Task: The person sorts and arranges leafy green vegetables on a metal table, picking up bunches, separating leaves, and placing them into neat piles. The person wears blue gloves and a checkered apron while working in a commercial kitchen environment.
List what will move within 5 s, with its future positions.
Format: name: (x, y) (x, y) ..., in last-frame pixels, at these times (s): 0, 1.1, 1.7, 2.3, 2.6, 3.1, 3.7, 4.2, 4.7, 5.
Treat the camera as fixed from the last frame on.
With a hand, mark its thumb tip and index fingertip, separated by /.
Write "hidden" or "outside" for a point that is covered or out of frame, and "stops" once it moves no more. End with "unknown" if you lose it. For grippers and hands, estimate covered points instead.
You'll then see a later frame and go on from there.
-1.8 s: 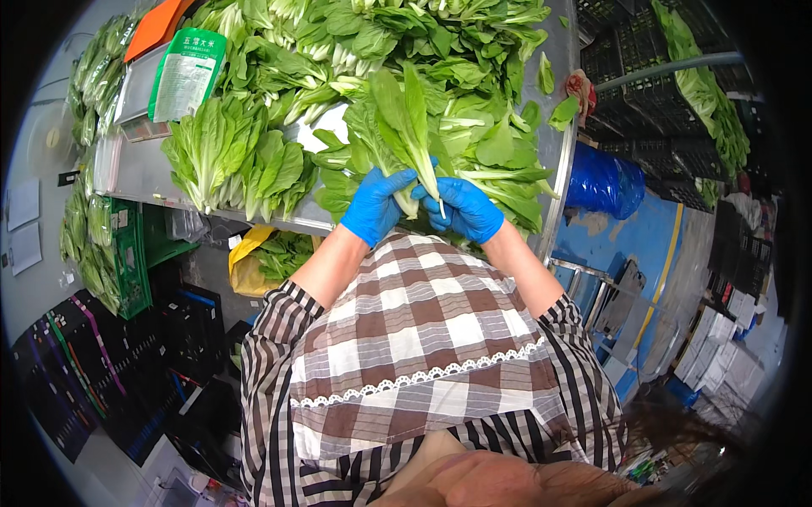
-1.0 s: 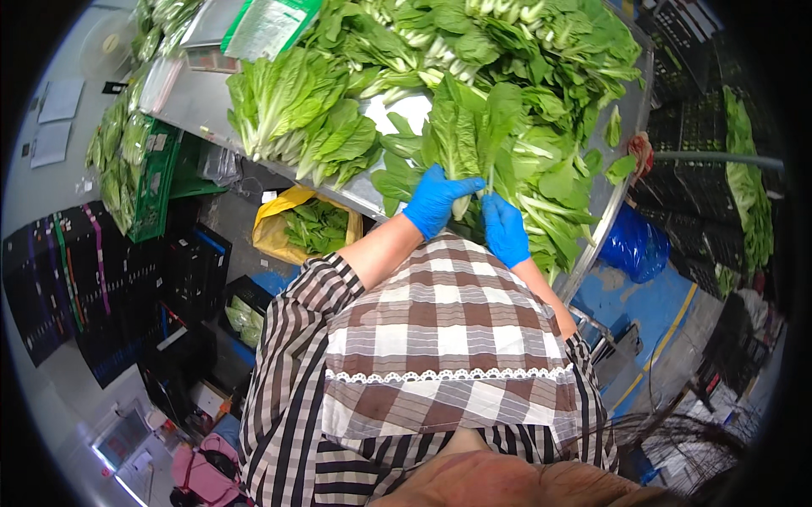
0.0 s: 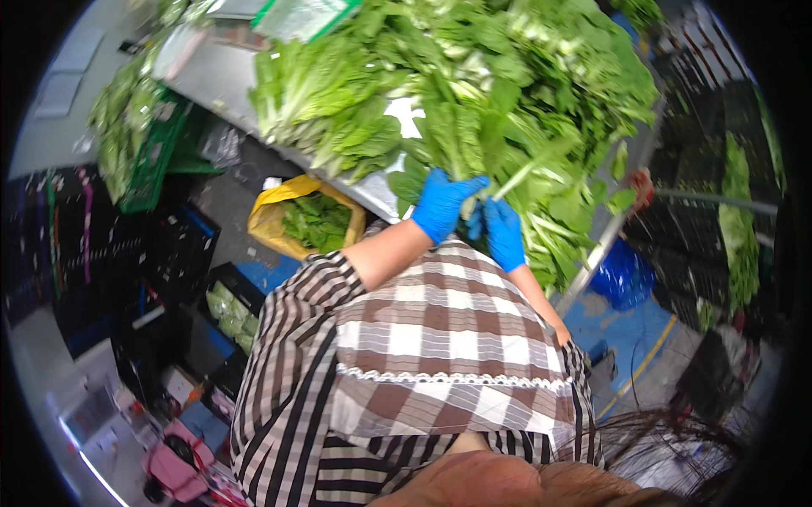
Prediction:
bunch of long green bok choy: (464, 142) (277, 92) (265, 96) stops
single white-stemmed leaf: (528, 170) (550, 231) hidden hidden hidden hidden hidden hidden hidden hidden
broad-leafed bok choy head: hidden hidden (495, 125) (481, 137) (484, 145) (506, 154) (526, 155) (523, 150) (527, 158) (532, 159)
left hand: (481, 184)/(481, 182) (259, 103)/(256, 93) (224, 105)/(205, 96) (437, 149)/(447, 110) (446, 160)/(439, 146) (468, 192)/(465, 201) (464, 173)/(481, 182) (460, 172)/(461, 159) (470, 189)/(468, 172) (470, 179)/(464, 162)
right hand: (486, 201)/(473, 203) (540, 274)/(542, 280) (498, 144)/(516, 121) (495, 155)/(488, 131) (507, 169)/(520, 142) (479, 197)/(474, 195) (498, 204)/(500, 192) (488, 203)/(494, 188) (491, 203)/(494, 187) (494, 206)/(502, 192)

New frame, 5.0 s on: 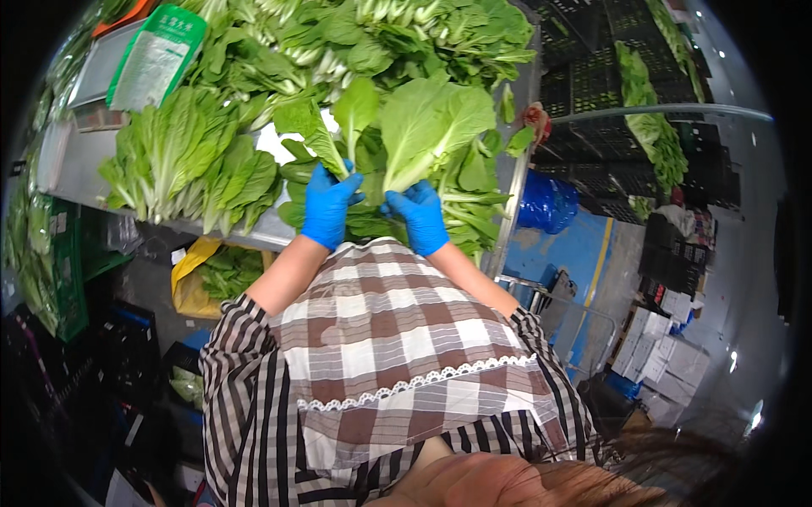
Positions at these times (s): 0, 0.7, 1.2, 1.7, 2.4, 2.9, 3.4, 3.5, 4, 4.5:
broad-leafed bok choy head: (412, 134) (394, 129) (369, 127) (380, 136) (378, 129) (344, 144) (342, 142) (343, 143) (304, 141) (137, 128)
loose outer bok choy leaves: hidden hidden hidden (448, 142) (460, 129) (476, 144) (432, 143) (432, 143) (460, 149) (424, 175)
left hand: (358, 176)/(347, 163) (376, 188)/(376, 178) (377, 189)/(376, 181) (377, 186)/(373, 174) (369, 177)/(367, 170) (374, 180)/(376, 178) (368, 188)/(376, 177) (366, 190)/(375, 177) (338, 170)/(347, 146) (150, 160)/(127, 155)
right hand: (390, 194)/(394, 178) (383, 198)/(397, 181) (375, 207)/(384, 195) (382, 203)/(382, 185) (393, 189)/(407, 165) (389, 192)/(396, 180) (391, 188)/(386, 180) (390, 190)/(384, 183) (400, 190)/(401, 183) (451, 226)/(457, 207)

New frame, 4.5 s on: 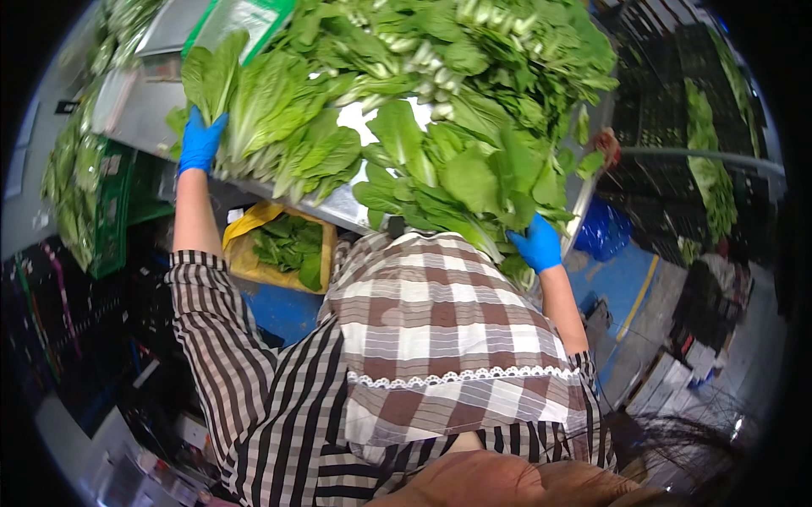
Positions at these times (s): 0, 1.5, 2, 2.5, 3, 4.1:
broad-leafed bok choy head: (213, 80) (212, 100) stops
round-leafed bok choy head: hidden hidden (493, 118) (501, 123) (492, 121) (382, 101)
left hand: (223, 113)/(198, 104) (431, 106)/(422, 95) (449, 92)/(438, 81) (459, 119)/(452, 103) (463, 193)/(460, 172) (388, 145)/(394, 131)
right hand: (511, 234)/(519, 217) (479, 117)/(485, 99) (454, 140)/(458, 128) (462, 129)/(455, 131) (474, 178)/(470, 183) (495, 190)/(484, 185)

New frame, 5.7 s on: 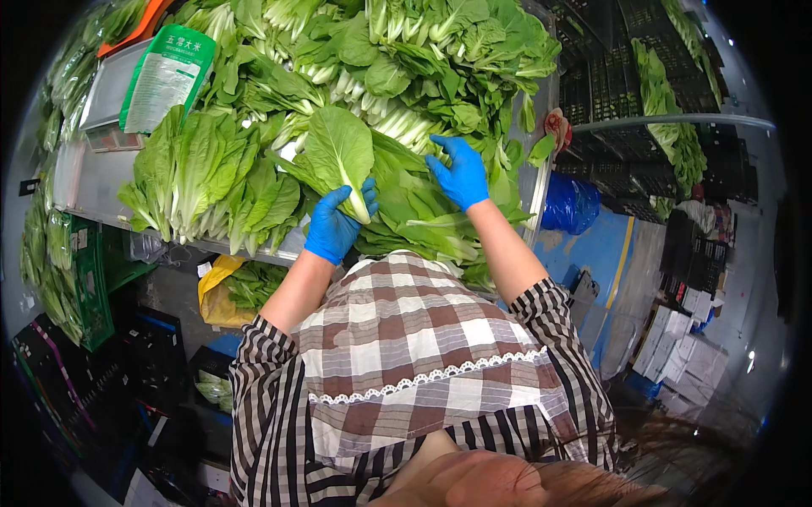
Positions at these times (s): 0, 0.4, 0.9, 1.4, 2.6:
handful of small bok choy: (417, 28) (417, 5) outside outside (455, 143)
right hand: (430, 158)/(434, 140) (416, 36)/(461, 10) (403, 32)/(469, 4) (418, 35)/(472, 9) (473, 164)/(472, 156)

